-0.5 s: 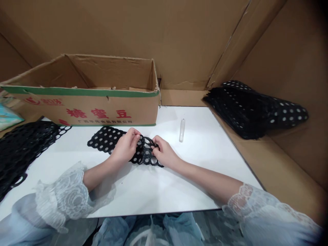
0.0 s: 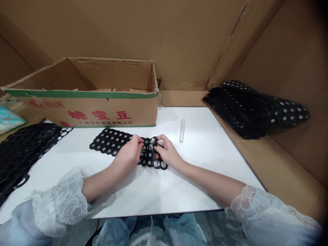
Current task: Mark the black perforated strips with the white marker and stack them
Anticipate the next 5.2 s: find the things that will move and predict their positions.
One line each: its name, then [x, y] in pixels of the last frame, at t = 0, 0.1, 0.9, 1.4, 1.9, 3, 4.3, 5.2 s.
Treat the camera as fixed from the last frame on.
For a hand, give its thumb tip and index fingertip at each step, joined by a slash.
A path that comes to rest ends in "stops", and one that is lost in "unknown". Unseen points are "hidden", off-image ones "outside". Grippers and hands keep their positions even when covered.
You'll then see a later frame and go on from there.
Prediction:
black perforated strip: [127, 145] [127, 145] [127, 145] [129, 147] [128, 144] [126, 143] [131, 145] [138, 152]
left hand: [140, 144]/[140, 145] [146, 152]/[146, 153] [148, 154]/[150, 152] [142, 155]/[143, 151] [142, 155]/[143, 153] [145, 150]/[145, 150] [150, 158]/[148, 153] [139, 140]/[138, 144]
right hand: [155, 148]/[155, 142] [155, 148]/[155, 142] [152, 151]/[153, 145] [156, 158]/[158, 147] [152, 153]/[156, 159] [151, 156]/[147, 155] [153, 156]/[149, 154] [146, 151]/[147, 149]

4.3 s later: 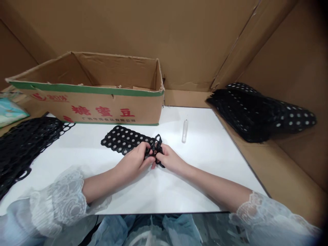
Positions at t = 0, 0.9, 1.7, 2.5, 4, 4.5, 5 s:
black perforated strip: [133, 142] [140, 150] [132, 144] [131, 143] [136, 151] [139, 153] [143, 162]
left hand: [152, 156]/[151, 152] [142, 138]/[140, 142] [153, 155]/[150, 145] [151, 149]/[150, 144] [103, 51]/[101, 52] [142, 111]/[137, 111] [153, 143]/[157, 145]
right hand: [155, 155]/[151, 153] [149, 149]/[150, 147] [154, 152]/[154, 147] [153, 146]/[152, 149] [161, 145]/[161, 145] [155, 145]/[159, 149] [153, 147]/[156, 152]

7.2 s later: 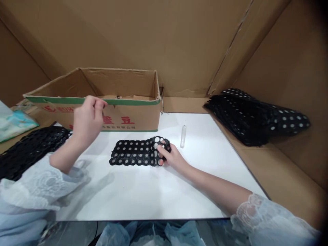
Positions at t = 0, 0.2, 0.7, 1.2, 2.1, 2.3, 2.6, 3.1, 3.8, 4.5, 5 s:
black perforated strip: [140, 152] [141, 152] [153, 152] [155, 160] [150, 164] [150, 165] [147, 163] [153, 169] [150, 161] [154, 165] [152, 162]
left hand: [105, 103]/[107, 105] [83, 62]/[86, 69] [148, 140]/[146, 128] [152, 147]/[156, 148] [152, 149]/[153, 153] [149, 146]/[150, 149] [101, 89]/[102, 87] [148, 142]/[145, 137] [96, 82]/[100, 80] [150, 163]/[149, 160] [91, 91]/[92, 86]
right hand: [157, 146]/[160, 150] [160, 143]/[164, 150] [164, 139]/[168, 139] [169, 156]/[170, 139] [154, 155]/[151, 157] [153, 155]/[151, 158] [152, 155]/[151, 160] [152, 159]/[152, 160] [152, 156]/[152, 157] [152, 159]/[155, 164] [152, 160]/[153, 163]

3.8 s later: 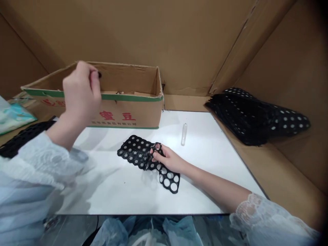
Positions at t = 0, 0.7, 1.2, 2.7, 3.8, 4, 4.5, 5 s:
black perforated strip: [150, 159] [155, 163] [152, 159] [155, 160] [160, 169] [160, 171] [160, 168] [162, 169]
left hand: [98, 77]/[102, 75] [151, 160]/[150, 158] [92, 85]/[93, 80] [109, 80]/[110, 82] [151, 146]/[154, 147] [152, 147]/[152, 151] [139, 139]/[140, 142] [147, 146]/[148, 150]
right hand: [153, 154]/[152, 154] [153, 157]/[156, 161] [153, 157]/[154, 160] [158, 157]/[157, 152] [155, 154]/[154, 151] [151, 152]/[154, 153] [153, 149]/[159, 151] [153, 150]/[157, 151]

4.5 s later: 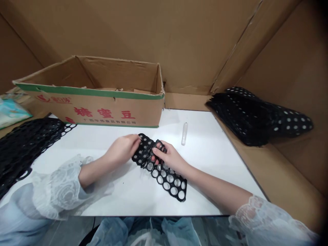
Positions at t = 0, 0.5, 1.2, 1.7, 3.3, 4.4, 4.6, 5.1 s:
left hand: [138, 137]/[139, 141] [147, 145]/[147, 149] [145, 153]/[149, 148] [151, 150]/[152, 150] [109, 71]/[109, 79] [149, 154]/[151, 150] [146, 152]/[150, 148] [148, 148]/[149, 151]
right hand: [153, 149]/[159, 151] [153, 149]/[157, 150] [153, 149]/[154, 157] [153, 149]/[155, 153] [154, 154]/[156, 150] [152, 153]/[153, 150] [151, 155]/[151, 149] [152, 156]/[150, 149]

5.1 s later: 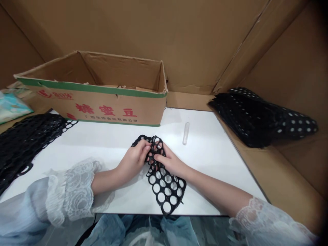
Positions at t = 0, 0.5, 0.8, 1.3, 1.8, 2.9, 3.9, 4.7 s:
black perforated strip: [161, 173] [163, 172] [164, 171] [167, 175] [168, 174] [166, 172] [161, 176] [162, 176]
left hand: [149, 147]/[151, 150] [149, 138]/[146, 143] [92, 63]/[94, 58] [153, 133]/[149, 129] [157, 143]/[156, 145] [152, 139]/[154, 142] [153, 142]/[155, 145] [136, 124]/[135, 129]
right hand: [153, 155]/[151, 147] [156, 156]/[156, 148] [157, 155]/[158, 147] [157, 154]/[156, 146] [162, 156]/[159, 148] [159, 144]/[157, 146] [156, 151]/[154, 147] [160, 149]/[160, 145]

